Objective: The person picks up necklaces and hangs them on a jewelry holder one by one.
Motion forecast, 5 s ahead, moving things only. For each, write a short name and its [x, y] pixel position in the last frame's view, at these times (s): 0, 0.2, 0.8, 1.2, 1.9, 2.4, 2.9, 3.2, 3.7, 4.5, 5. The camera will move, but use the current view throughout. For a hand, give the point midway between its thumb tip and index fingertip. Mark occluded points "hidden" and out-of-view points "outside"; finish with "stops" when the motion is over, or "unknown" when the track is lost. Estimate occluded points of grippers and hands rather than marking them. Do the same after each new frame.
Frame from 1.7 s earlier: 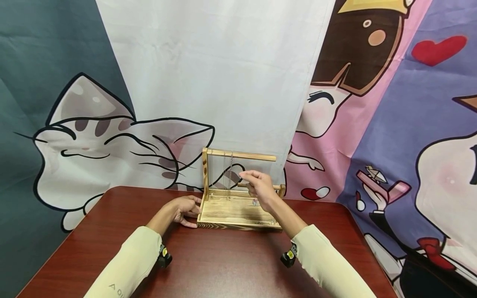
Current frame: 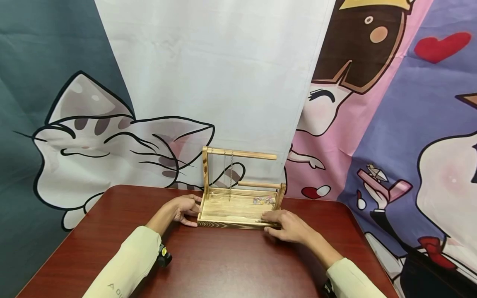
thin silver necklace with white piece: [260, 220] [260, 220] [259, 218] [245, 212] [236, 206] [237, 208] [238, 208] [237, 207] [238, 208] [242, 209] [243, 208]
right hand: [263, 225] [265, 229] [260, 227] [244, 222] [234, 215] [236, 210] [241, 209] [238, 206] [237, 208] [241, 206] [242, 207]

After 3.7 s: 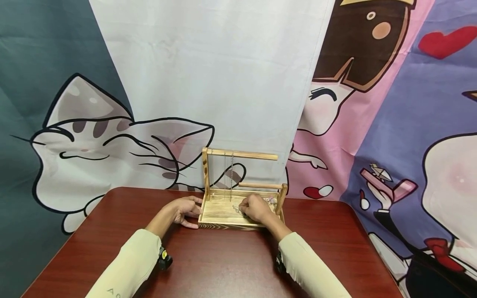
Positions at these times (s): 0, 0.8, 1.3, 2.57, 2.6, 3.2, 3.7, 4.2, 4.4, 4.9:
thin silver necklace with white piece: [238, 209] [243, 210] [244, 210] [252, 201] [251, 201] [254, 195] [262, 184] [266, 175] [268, 173] [272, 166]
right hand: [239, 209] [242, 208] [243, 208] [250, 193] [250, 193] [257, 182] [265, 171] [269, 160] [270, 157] [276, 149]

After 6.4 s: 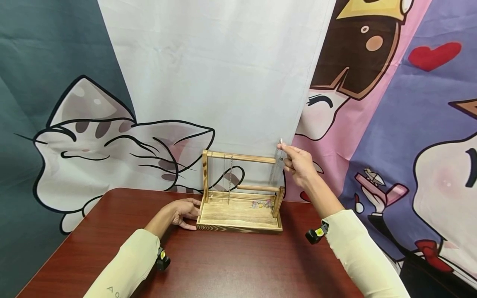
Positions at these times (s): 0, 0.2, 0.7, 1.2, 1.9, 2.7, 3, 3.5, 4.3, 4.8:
thin silver necklace with white piece: [277, 163] [273, 165] [267, 167] [259, 168] [249, 171] [240, 174] stops
right hand: [280, 145] [275, 147] [269, 149] [260, 152] [248, 156] [238, 160] [238, 164] [242, 170] [248, 183] [247, 188]

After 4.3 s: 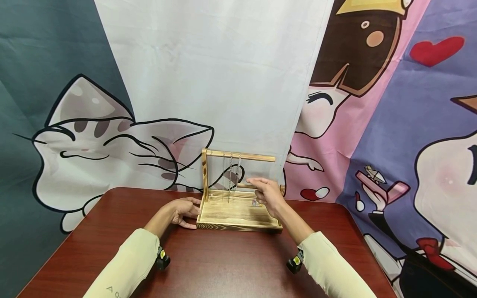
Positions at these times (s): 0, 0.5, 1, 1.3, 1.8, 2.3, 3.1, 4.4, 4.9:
necklace with colorful pastel beads: [256, 203] [256, 203] [256, 203] [256, 203] [256, 203] [256, 203] [264, 202] [245, 207] [241, 212]
right hand: [247, 181] [247, 187] [245, 196] [245, 200] [242, 205] [243, 209] [242, 213] [223, 222] [232, 212]

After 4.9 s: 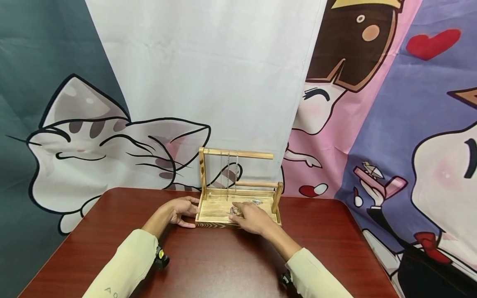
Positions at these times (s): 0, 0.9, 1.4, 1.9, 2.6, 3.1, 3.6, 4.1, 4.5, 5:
necklace with colorful pastel beads: [235, 211] [236, 210] [236, 210] [237, 210] [239, 209] [243, 207] [246, 202] [251, 193] [256, 184] [259, 175]
right hand: [230, 210] [239, 203] [237, 207] [239, 207] [243, 206] [243, 203] [247, 192] [251, 181] [256, 171] [260, 162]

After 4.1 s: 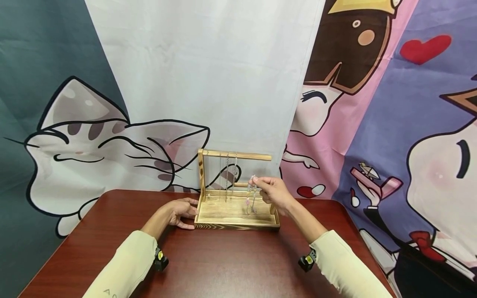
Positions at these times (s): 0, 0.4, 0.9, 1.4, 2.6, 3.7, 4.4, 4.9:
necklace with colorful pastel beads: [250, 194] [255, 185] [258, 176] [263, 168] [280, 140] [272, 151] [264, 158] [256, 162]
right hand: [250, 182] [255, 172] [259, 163] [264, 153] [283, 121] [273, 134] [261, 141] [254, 148]

